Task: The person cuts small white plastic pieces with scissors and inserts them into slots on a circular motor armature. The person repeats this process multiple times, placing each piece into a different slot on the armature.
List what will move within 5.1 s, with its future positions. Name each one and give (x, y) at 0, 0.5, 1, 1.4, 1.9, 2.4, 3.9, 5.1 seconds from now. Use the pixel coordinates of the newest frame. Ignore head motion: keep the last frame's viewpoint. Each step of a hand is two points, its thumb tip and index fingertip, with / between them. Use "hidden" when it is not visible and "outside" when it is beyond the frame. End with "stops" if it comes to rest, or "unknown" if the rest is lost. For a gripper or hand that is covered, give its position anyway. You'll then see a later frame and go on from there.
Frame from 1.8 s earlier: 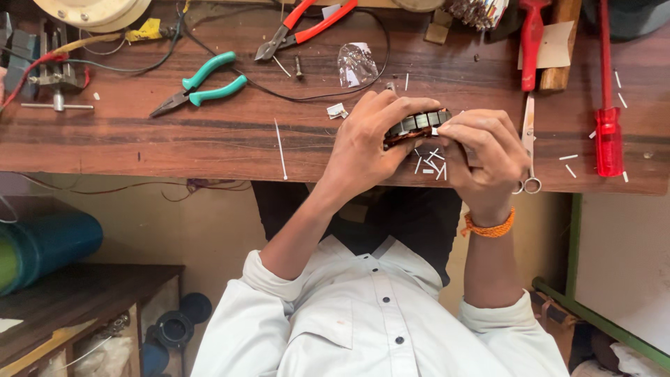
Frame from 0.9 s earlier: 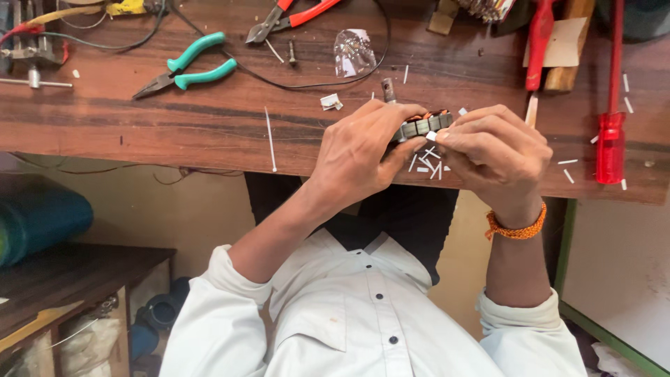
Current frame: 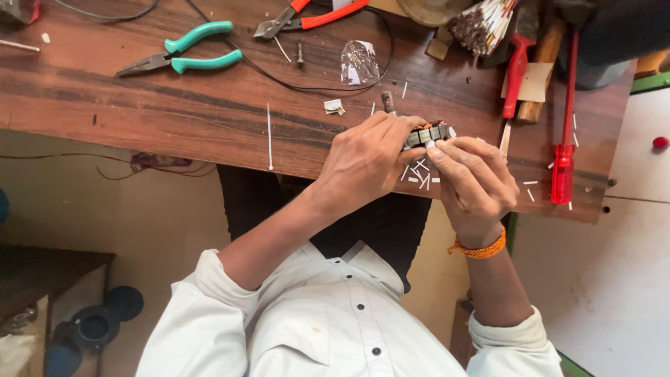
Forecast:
circular motor armature: (424, 135) (415, 133) (403, 154) (403, 168) (399, 173) (399, 159) (392, 145) (396, 158)
small white plastic strip: (430, 145) (426, 147) (409, 165) (409, 180) (405, 185) hidden hidden hidden
left hand: (419, 151)/(419, 122) (417, 149)/(423, 120) (406, 174)/(404, 124) (411, 185)/(401, 150) (407, 188)/(396, 158) (397, 175)/(394, 143) (388, 170)/(384, 113) (391, 165)/(379, 142)
right hand: (437, 154)/(436, 145) (417, 150)/(439, 131) (406, 172)/(424, 137) (405, 185)/(424, 150) (402, 187)/(418, 159) (399, 171)/(419, 137) (410, 149)/(423, 124) (408, 158)/(422, 138)

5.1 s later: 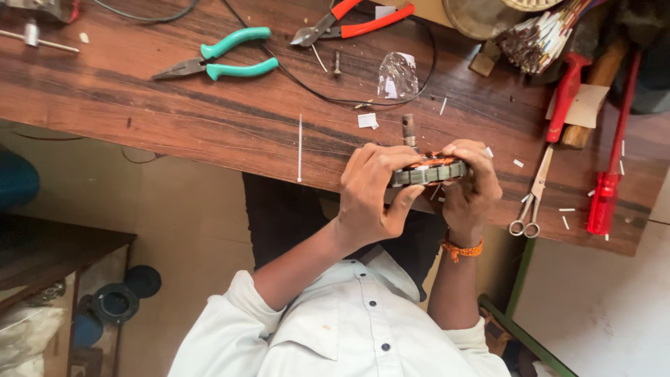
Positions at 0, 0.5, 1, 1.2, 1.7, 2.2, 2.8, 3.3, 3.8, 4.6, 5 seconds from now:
circular motor armature: (427, 172) (418, 168) (416, 166) (420, 158) (418, 169) (433, 176) (433, 164) (434, 161) (433, 150) (432, 155) (422, 161)
left hand: (423, 182)/(413, 158) (420, 181)/(414, 156) (414, 178)/(414, 154) (415, 171)/(416, 147) (417, 185)/(399, 130) (432, 189)/(419, 164) (426, 187)/(435, 149) (419, 184)/(447, 146) (421, 166)/(442, 128) (421, 170)/(441, 139) (411, 175)/(428, 147)
right hand: (439, 170)/(455, 151) (426, 167)/(445, 148) (422, 166)/(442, 147) (426, 160)/(447, 141) (438, 166)/(455, 149) (448, 172)/(462, 157) (441, 169)/(465, 147) (432, 169)/(463, 144) (420, 175)/(452, 147) (443, 159)/(442, 167) (433, 159)/(431, 178)

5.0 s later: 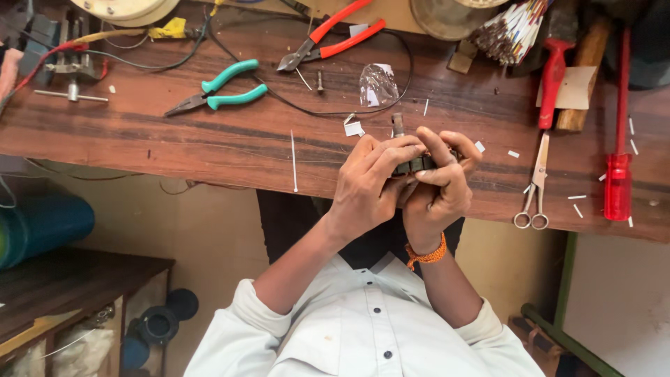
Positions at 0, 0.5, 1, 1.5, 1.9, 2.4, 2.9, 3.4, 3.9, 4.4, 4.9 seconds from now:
circular motor armature: (415, 163) (432, 142) (416, 150) (411, 153) stops
folded white plastic piece: (354, 129) (354, 129) (354, 129) (354, 129) (334, 168) (336, 196) (312, 156) (374, 267) (391, 257) (413, 252) (422, 232)
left hand: (407, 178)/(416, 149) (425, 151)/(442, 121) (416, 174)/(421, 128) (341, 118)/(344, 101) (347, 181)/(341, 152) (333, 185)/(337, 180) (312, 147)/(319, 135) (371, 275)/(367, 259) (389, 263)/(388, 249) (410, 251)/(412, 249) (411, 226)/(417, 221)
right hand: (426, 160)/(425, 178) (457, 169)/(448, 162) (561, 203)/(554, 188) (552, 207)/(544, 192) (552, 207)/(543, 195) (547, 201)/(538, 192) (549, 218)/(544, 207) (375, 264)/(368, 259) (394, 256)/(394, 251) (507, 216)/(515, 216) (512, 232)/(552, 204)

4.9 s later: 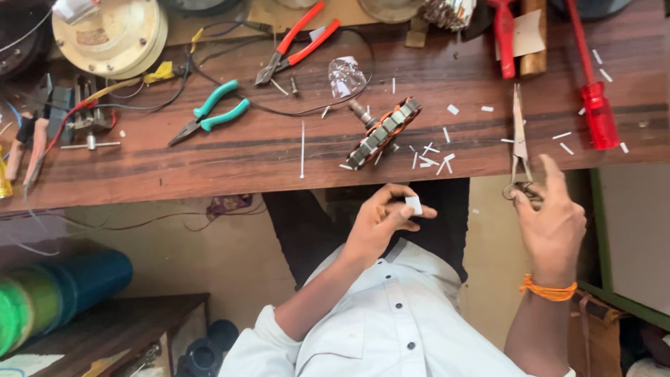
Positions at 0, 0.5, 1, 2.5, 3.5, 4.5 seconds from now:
metal scissors: (519, 147) (447, 252) (445, 238) (504, 223) (425, 239) (429, 239)
folded white plastic piece: (414, 205) (446, 200) (438, 200) (435, 224) (411, 199) (411, 197)
left hand: (408, 207)/(414, 201) (437, 197)/(441, 192) (434, 196)/(435, 190) (438, 229)/(441, 220) (406, 195)/(409, 189) (408, 190)/(410, 186)
right hand: (516, 195)/(548, 158) (437, 287)/(425, 248) (441, 302)/(418, 258) (443, 232)/(451, 218) (429, 301)/(406, 259) (432, 301)/(417, 264)

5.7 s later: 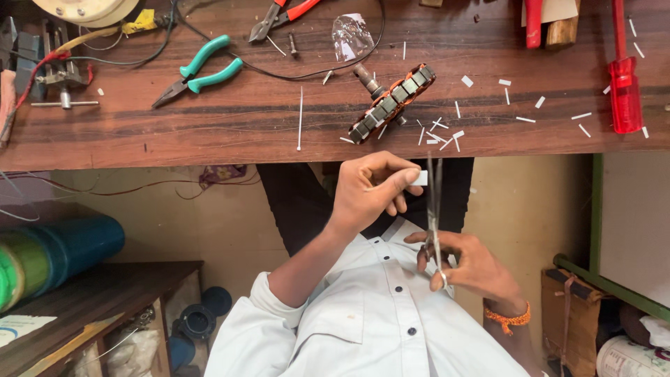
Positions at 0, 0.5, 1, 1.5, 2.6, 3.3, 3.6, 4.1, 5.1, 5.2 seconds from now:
metal scissors: (433, 225) (428, 219) (434, 222) (434, 219) (551, 153) (566, 169) (458, 211) (453, 210) (522, 94) (522, 94)
folded white plastic piece: (420, 178) (419, 168) (427, 173) (428, 169) (410, 176) (440, 173) (450, 173) (447, 171) (407, 196) (410, 190)
left hand: (413, 172)/(417, 171) (413, 163)/(417, 163) (423, 169)/(426, 169) (424, 164)/(427, 165) (402, 175)/(408, 164) (432, 170)/(438, 164) (446, 168)/(449, 162) (442, 167)/(446, 161) (395, 197)/(399, 193) (400, 193)/(402, 189)
right hand: (430, 289)/(410, 244) (422, 279)/(415, 250) (425, 286)/(412, 247) (424, 277)/(417, 248) (521, 189)/(549, 155) (518, 213)/(521, 197) (443, 277)/(430, 229) (442, 274)/(432, 231) (501, 157)/(499, 132) (433, 197)/(426, 169)

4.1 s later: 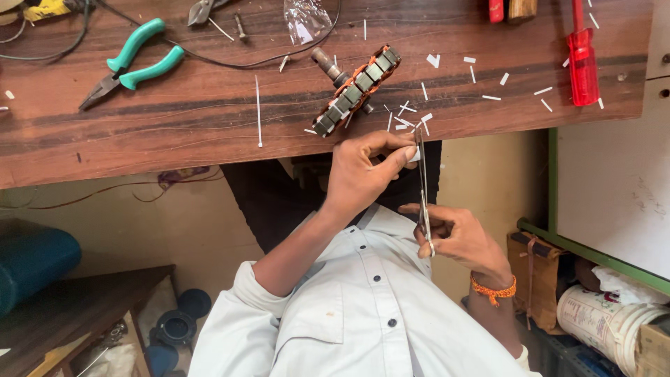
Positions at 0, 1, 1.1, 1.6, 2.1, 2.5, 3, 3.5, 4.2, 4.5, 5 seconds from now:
metal scissors: (424, 197) (484, 71) stops
folded white plastic piece: (415, 154) (377, 182) (379, 176) (375, 176) (370, 167) (365, 162) (386, 150) (379, 160) (389, 151) (389, 154) (377, 155)
left hand: (410, 151)/(413, 144) (365, 184)/(369, 180) (370, 180)/(372, 175) (370, 180)/(371, 174) (366, 168)/(364, 169) (360, 166)/(355, 167) (377, 157)/(374, 151) (375, 165)/(373, 159) (383, 159)/(380, 145) (388, 159)/(386, 148) (371, 162)/(370, 154)
right hand: (417, 256)/(404, 213) (465, 134)/(462, 109) (403, 180)/(394, 152) (378, 181)/(380, 172) (379, 177)/(382, 164) (374, 161)/(372, 150) (386, 149)/(388, 140) (385, 160)/(387, 153) (392, 146)/(391, 138) (392, 156)/(397, 141) (380, 155)/(388, 149)

